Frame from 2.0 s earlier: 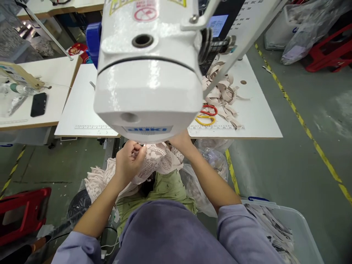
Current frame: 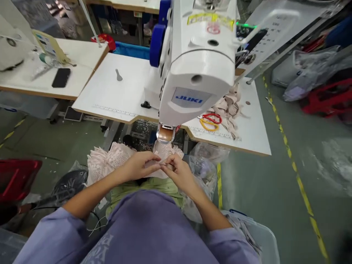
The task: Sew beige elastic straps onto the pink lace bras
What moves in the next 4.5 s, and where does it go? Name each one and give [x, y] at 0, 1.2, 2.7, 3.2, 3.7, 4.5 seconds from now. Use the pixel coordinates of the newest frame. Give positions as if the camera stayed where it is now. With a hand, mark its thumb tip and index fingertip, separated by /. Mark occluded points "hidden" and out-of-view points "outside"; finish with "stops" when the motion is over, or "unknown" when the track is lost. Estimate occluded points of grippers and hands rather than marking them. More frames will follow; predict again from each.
pink lace bra: [164, 158] [164, 156] [165, 156] [166, 155] [166, 155] [167, 148]
beige elastic strap: [163, 164] [163, 166] [165, 151] [170, 153] [171, 157] [170, 133]
left hand: [160, 164]/[161, 161] [156, 158]/[157, 161] [159, 152]/[161, 153] [165, 155]/[164, 155] [166, 156]/[165, 158] [152, 138]/[163, 137]
right hand: [162, 164]/[167, 163] [159, 168]/[156, 170] [166, 153]/[164, 154] [169, 155]/[167, 160] [168, 159]/[167, 163] [173, 132]/[177, 140]

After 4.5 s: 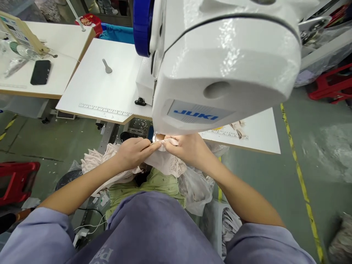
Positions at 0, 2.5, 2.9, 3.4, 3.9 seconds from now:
pink lace bra: [164, 159] [168, 152] [166, 153] [140, 171] [151, 165]
beige elastic strap: [166, 142] hidden hidden [136, 159] [143, 162]
left hand: [146, 146]/[158, 144] [156, 148]/[151, 143] [156, 147]/[153, 147] [131, 157]/[125, 165] [140, 155]/[141, 161]
right hand: [170, 141]/[175, 152] [172, 140]/[176, 125] [173, 150]/[173, 154] [140, 157]/[138, 152] [146, 165]/[145, 163]

